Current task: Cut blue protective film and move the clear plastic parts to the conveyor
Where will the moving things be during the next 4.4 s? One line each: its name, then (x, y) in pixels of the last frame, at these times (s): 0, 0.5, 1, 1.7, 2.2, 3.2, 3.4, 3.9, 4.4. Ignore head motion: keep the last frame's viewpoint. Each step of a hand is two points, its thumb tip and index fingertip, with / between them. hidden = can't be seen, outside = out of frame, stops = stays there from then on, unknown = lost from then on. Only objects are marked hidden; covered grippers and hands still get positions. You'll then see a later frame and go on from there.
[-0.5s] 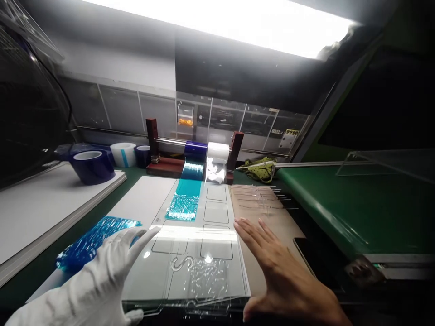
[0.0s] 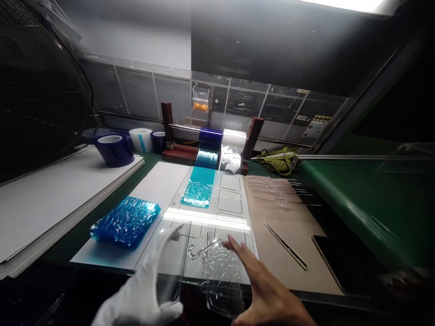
craft knife: (285, 246) (285, 246) (285, 246) (285, 246) (273, 232) (259, 297) (261, 299) (300, 321) (294, 250)
clear plastic cover: (170, 267) (175, 262) (157, 291) (106, 303) (151, 306) (226, 311) (227, 310) (236, 299) (206, 283)
clear plastic cover: (226, 276) (220, 271) (230, 272) (184, 244) (171, 242) stops
clear plastic sprue: (197, 251) (199, 254) (192, 290) (155, 232) (157, 230) stops
left hand: (178, 297)/(176, 227) (163, 277)/(184, 226) outside/(166, 237) (134, 296)/(116, 251) unknown
right hand: outside/(233, 233) (238, 290)/(220, 218) (259, 323)/(233, 233) (170, 261)/(183, 208) (271, 224)/(273, 229) outside/(254, 320) outside/(258, 322) outside (275, 243)/(276, 233)

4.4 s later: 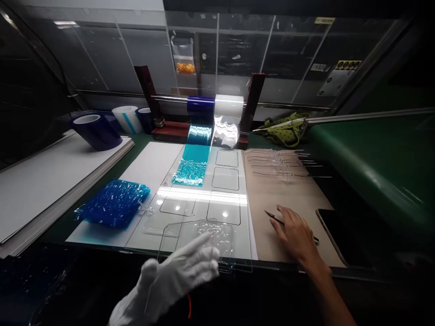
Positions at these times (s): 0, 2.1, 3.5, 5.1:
clear plastic cover: (185, 263) (218, 206) stops
clear plastic cover: (162, 222) (160, 221) (192, 243) hidden
clear plastic sprue: (145, 210) (140, 207) (202, 220) hidden
left hand: (157, 263)/(210, 234) (100, 263)/(118, 240) (181, 263)/(172, 211) unknown
right hand: (271, 219)/(273, 209) (133, 196)/(135, 208) (192, 221)/(191, 228) unknown

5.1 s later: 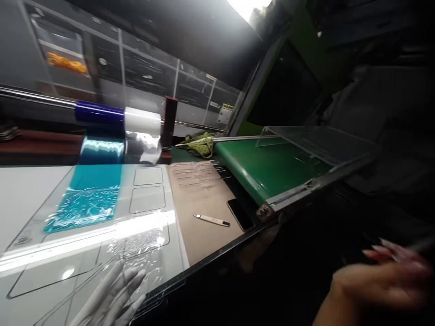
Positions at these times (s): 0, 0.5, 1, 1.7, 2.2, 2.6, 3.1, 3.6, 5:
craft knife: (211, 220) (211, 220) (207, 217) (139, 319) (150, 317) (150, 323) (206, 240) (204, 234) hidden
clear plastic cover: hidden hidden hidden outside outside outside (118, 322) outside (134, 193)

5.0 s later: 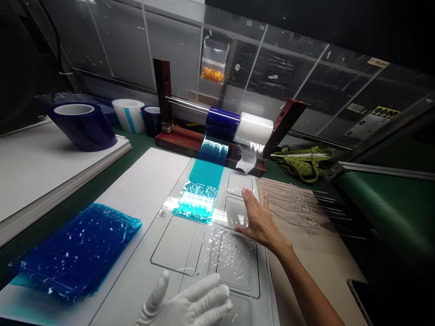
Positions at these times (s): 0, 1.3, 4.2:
blue protective film strip: (200, 190) hidden (176, 232)
right hand: (237, 224)/(243, 190) (286, 310)/(285, 279) (297, 321)/(284, 310)

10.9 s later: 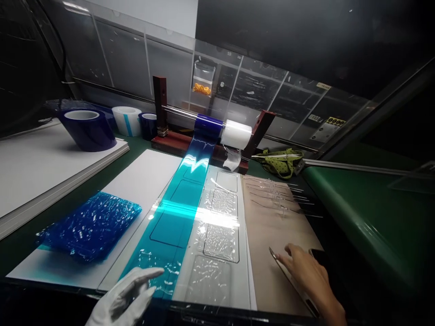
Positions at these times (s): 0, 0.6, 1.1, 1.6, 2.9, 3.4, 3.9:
craft knife: (294, 282) (239, 263) (234, 256) (312, 309) (283, 288) (222, 209) (279, 231)
clear plastic cover: (209, 283) (209, 283) (209, 283) (213, 285) (154, 274) stops
right hand: (279, 253)/(283, 254) (229, 256)/(224, 258) (223, 250)/(221, 257) (284, 289)/(285, 296) (264, 273)/(262, 273) (211, 209)/(213, 207) (263, 226)/(261, 232)

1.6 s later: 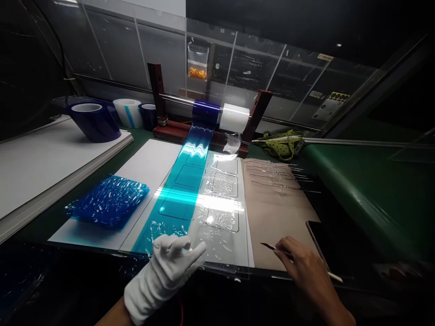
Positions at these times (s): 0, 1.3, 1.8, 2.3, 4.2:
craft knife: (300, 262) (275, 246) (222, 188) (274, 204) hidden
clear plastic cover: (220, 214) (220, 214) (220, 214) hidden (177, 205)
clear plastic cover: (214, 246) (164, 239) stops
left hand: (190, 252)/(201, 244) (177, 176)/(175, 170) unknown
right hand: (276, 248)/(278, 254) (258, 236)/(258, 237) (211, 188)/(213, 187) (260, 200)/(258, 206) unknown

